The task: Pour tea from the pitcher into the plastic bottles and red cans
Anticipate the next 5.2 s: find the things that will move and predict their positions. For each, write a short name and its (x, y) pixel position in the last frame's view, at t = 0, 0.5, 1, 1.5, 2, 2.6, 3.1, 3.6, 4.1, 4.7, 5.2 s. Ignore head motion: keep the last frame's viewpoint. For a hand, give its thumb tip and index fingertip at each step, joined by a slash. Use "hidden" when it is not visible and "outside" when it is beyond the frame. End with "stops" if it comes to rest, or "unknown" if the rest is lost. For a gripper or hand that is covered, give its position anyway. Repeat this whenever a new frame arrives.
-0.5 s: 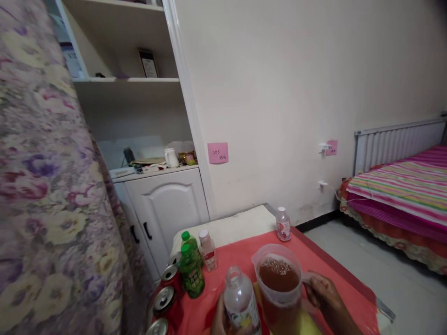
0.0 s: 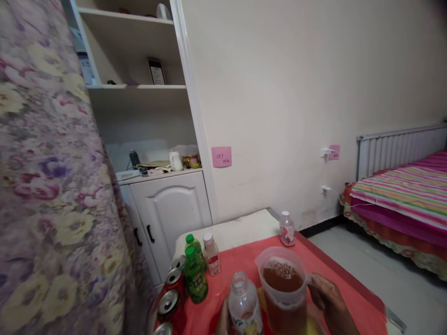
clear plastic pitcher: (284, 291) (293, 289) (298, 293) (298, 294) (296, 296) (296, 295) (294, 294) (294, 293) (294, 291) stops
right hand: (312, 276)/(321, 299) (323, 271)/(333, 294) (323, 259)/(342, 280) (312, 252)/(333, 270) (303, 251)/(329, 266) (298, 247)/(323, 260) (293, 247)/(320, 258) (290, 246)/(319, 256) (289, 243)/(316, 254) stops

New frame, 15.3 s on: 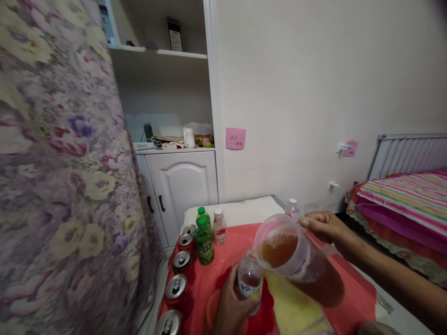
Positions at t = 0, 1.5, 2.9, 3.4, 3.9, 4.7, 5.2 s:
clear plastic pitcher: (298, 260) (299, 255) (293, 281) stops
clear bottle with yellow-white label: (250, 281) (243, 274) (230, 290) (231, 292) (238, 292) (249, 306) (251, 309)
white bottle cap: hidden hidden hidden hidden outside (249, 272) (251, 276)
left hand: (259, 298)/(249, 262) (251, 286)/(236, 262) (239, 308)/(225, 275) (242, 313)/(229, 276) (249, 315)/(232, 275) (257, 331)/(244, 278) outside/(246, 281)
right hand: (299, 220)/(323, 231) (320, 254)/(325, 272) unknown

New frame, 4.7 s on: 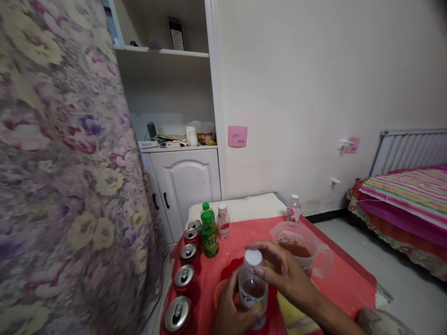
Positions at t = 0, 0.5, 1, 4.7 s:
clear bottle with yellow-white label: (254, 291) (255, 294) (256, 294) (365, 267)
white bottle cap: (254, 258) (255, 262) (257, 264) (370, 235)
right hand: (254, 270)/(249, 251) (258, 275)/(248, 260) (260, 277)/(254, 258) (363, 280)/(352, 256)

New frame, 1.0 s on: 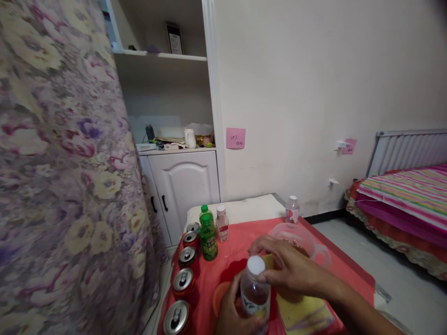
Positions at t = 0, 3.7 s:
clear bottle with yellow-white label: (256, 297) (364, 268)
white bottle cap: (256, 266) (367, 236)
right hand: (259, 279)/(253, 260) (362, 281)/(351, 257)

